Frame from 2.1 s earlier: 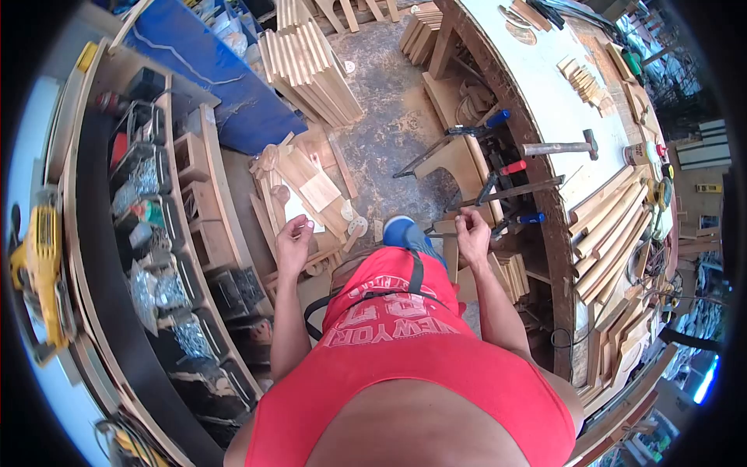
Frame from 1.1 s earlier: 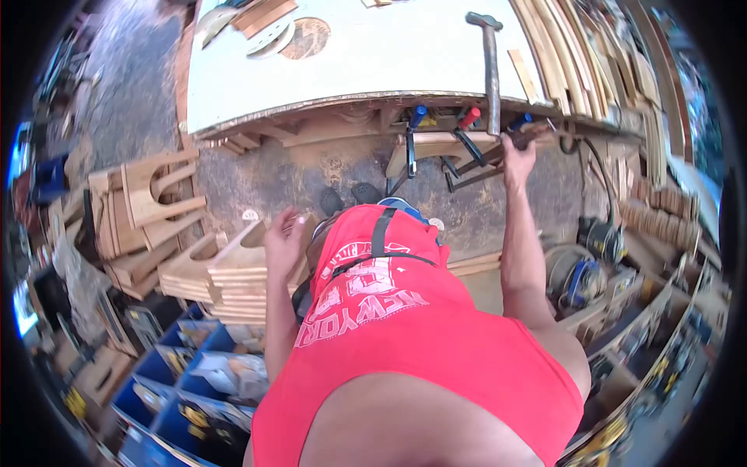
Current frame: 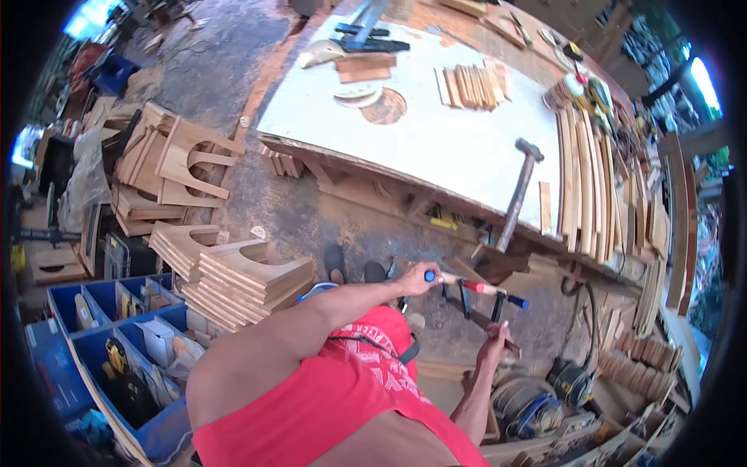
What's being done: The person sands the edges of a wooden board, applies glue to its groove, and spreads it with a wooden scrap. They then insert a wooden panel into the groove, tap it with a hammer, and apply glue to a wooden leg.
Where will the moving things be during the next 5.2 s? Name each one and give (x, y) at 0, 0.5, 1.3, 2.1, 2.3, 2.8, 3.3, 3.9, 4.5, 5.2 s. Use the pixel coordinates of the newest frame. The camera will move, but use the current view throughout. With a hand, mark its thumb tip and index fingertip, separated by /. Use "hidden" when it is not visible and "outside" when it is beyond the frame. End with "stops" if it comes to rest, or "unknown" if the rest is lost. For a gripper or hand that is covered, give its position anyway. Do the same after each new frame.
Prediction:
wooden panel assembly with three clamps: (469, 292) (422, 250) (263, 183) (217, 176) (215, 176) (226, 175) (227, 172) (217, 170) (236, 177) (216, 159)
left hand: (441, 279)/(437, 276) (386, 227)/(380, 225) (237, 155)/(237, 153) (206, 198)/(203, 186) (203, 180)/(207, 178) (197, 182)/(204, 182) (202, 179)/(209, 179) (204, 182)/(211, 180) (215, 184)/(220, 193) (186, 157)/(183, 169)
right hand: (507, 324)/(492, 330) (467, 277)/(456, 296) (241, 204)/(249, 210) (228, 212)/(228, 205) (249, 195)/(241, 174) (270, 190)/(270, 183) (273, 187)/(278, 183) (234, 167)/(224, 149) (276, 178)/(283, 183) (263, 173)/(263, 173)

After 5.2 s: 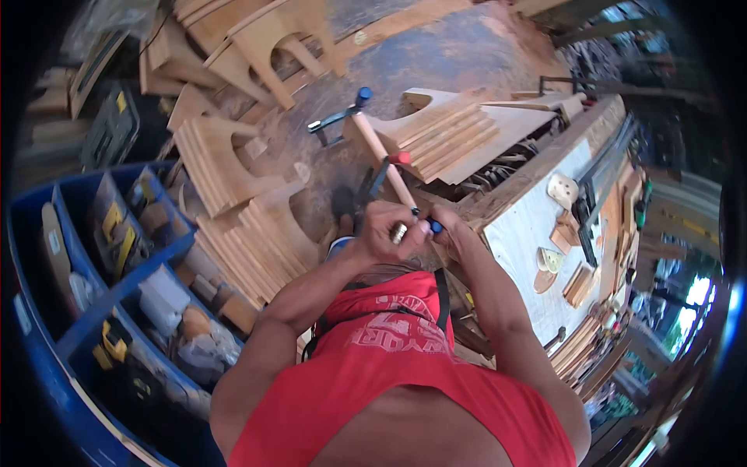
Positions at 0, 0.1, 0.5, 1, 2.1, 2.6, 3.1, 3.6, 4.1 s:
wooden panel assembly with three clamps: (383, 158) (387, 149) (391, 135) (388, 108) (596, 25) (574, 32) (570, 56) (551, 69) (557, 94)
left hand: (422, 227)/(404, 234) (423, 194)/(405, 206) (403, 145)/(394, 160) (329, 91)/(332, 113) outside (576, 16)/(573, 16) (597, 61)/(590, 62) (590, 64)/(589, 59) (443, 24)/(444, 25)
right hand: (418, 215)/(419, 216) (414, 202)/(414, 203) (425, 183)/(422, 187) (497, 184)/(500, 178) (507, 184)/(516, 176) (505, 169)/(514, 168) (328, 148)/(325, 161) (323, 130)/(313, 139) (298, 136)/(295, 134)

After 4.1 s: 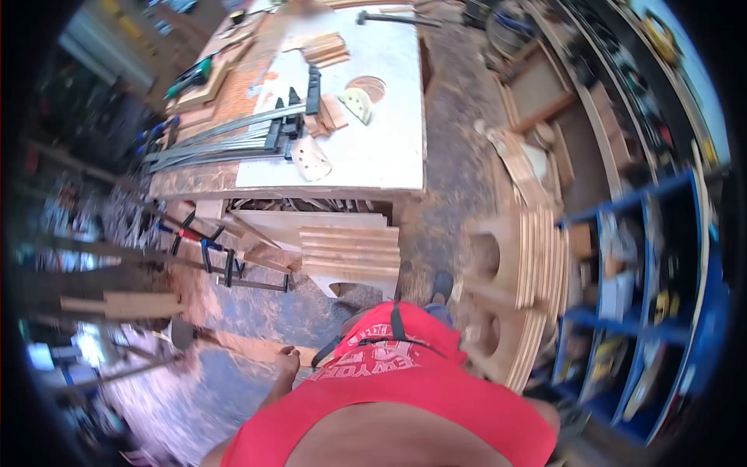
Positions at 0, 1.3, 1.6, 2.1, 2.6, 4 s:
hammer: (394, 19) (394, 19) (394, 19) (391, 15) (337, 10) (305, 25)
arched wooden board with grooved edge: (504, 255) hidden hidden hidden hidden (515, 269)
left hand: (293, 348)/(290, 346) (552, 20)/(561, 18) outside (434, 93)/(430, 97) (427, 72)/(422, 74) (506, 232)/(516, 249)
right hand: (465, 331)/(464, 333) (546, 211)/(544, 214) (512, 83)/(509, 81) (425, 27)/(417, 18) (364, 10)/(356, 5) (429, 52)/(414, 47)

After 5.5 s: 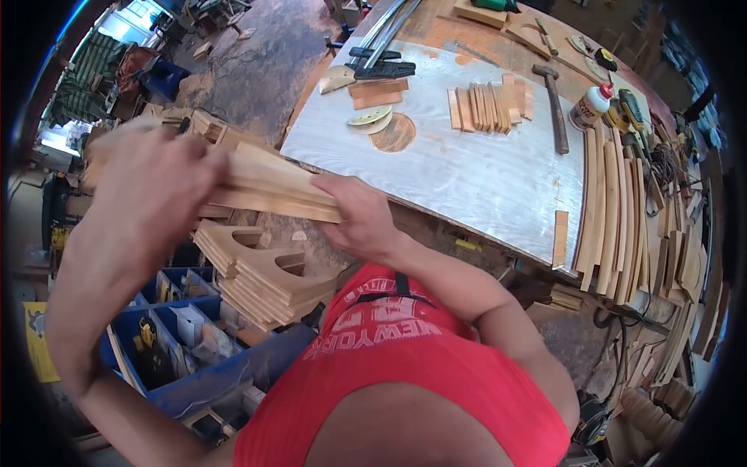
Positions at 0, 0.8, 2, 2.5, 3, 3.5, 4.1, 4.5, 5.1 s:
arched wooden board with grooved edge: (251, 181) (319, 164) (312, 186) (297, 217) (313, 216) (329, 203) (322, 199) (325, 207) (292, 217)
folded pale yellow sanding disc: (370, 118) (370, 118) (433, 194) (337, 214) (396, 245) (379, 233) (358, 215) (409, 251) (382, 242)
left hand: (187, 186)/(201, 170) (285, 219)/(304, 150) (289, 184)/(320, 136) (299, 228)/(308, 158) (312, 224)/(308, 161) (308, 219)/(313, 145) (309, 223)/(312, 145) (304, 223)/(308, 144) (270, 243)/(263, 176)
right hand: (316, 225)/(313, 180) (374, 241)/(392, 210) (439, 203)/(436, 180) (332, 250)/(335, 248) (394, 247)/(395, 245) (379, 245)/(384, 245) (370, 242)/(373, 243) (405, 267)/(408, 265) (384, 254)/(389, 243)

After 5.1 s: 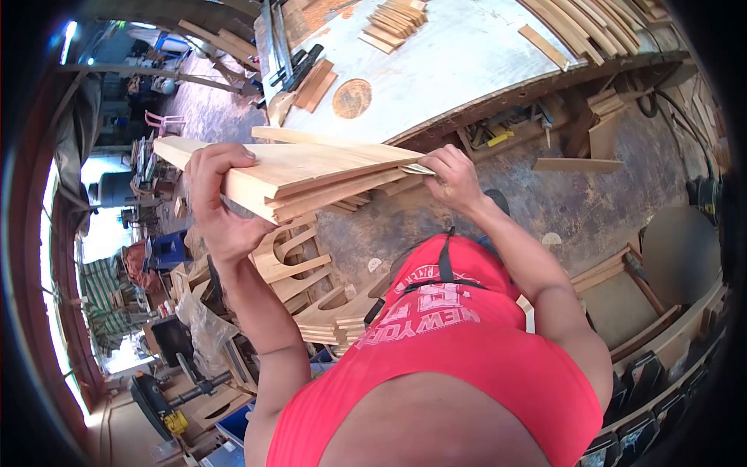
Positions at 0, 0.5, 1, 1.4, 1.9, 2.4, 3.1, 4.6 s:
arched wooden board with grooved edge: (298, 173) (273, 176) (273, 165) (280, 164) (288, 160) (286, 152) (290, 116) (302, 49)
folded pale yellow sanding disc: (418, 170) (337, 197) (347, 179) (364, 186) (395, 166) (410, 156) (465, 151) (470, 47)
left hand: (297, 212)/(248, 162) (299, 209)/(249, 161) (306, 194)/(250, 155) (309, 198)/(252, 156) (298, 191)/(245, 155) (301, 184)/(246, 146) (295, 149)/(244, 116) (280, 81)/(279, 54)
right hand: (428, 178)/(423, 163) (360, 203)/(345, 185) (378, 183)/(355, 170) (388, 182)/(370, 171) (409, 165)/(400, 156) (426, 157)/(415, 151) (477, 160)/(477, 155) outside

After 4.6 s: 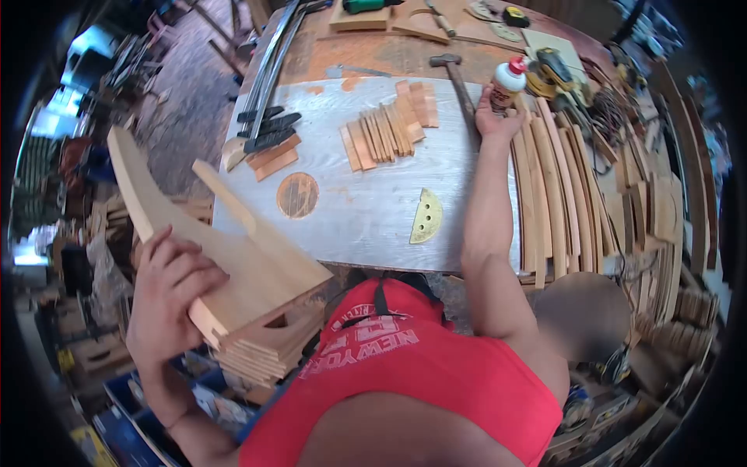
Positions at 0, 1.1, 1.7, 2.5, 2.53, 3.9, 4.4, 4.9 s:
arched wooden board with grooved edge: (239, 266) (129, 191) (100, 297) (99, 306) (98, 306) (137, 398) (165, 406) (214, 405)
left hand: (214, 306)/(216, 282) (65, 234)/(70, 205) (79, 286)/(72, 236) (85, 301)/(75, 247) (85, 302)/(75, 248) (161, 407)/(114, 374) (179, 410)/(127, 370) (177, 399)/(135, 351)

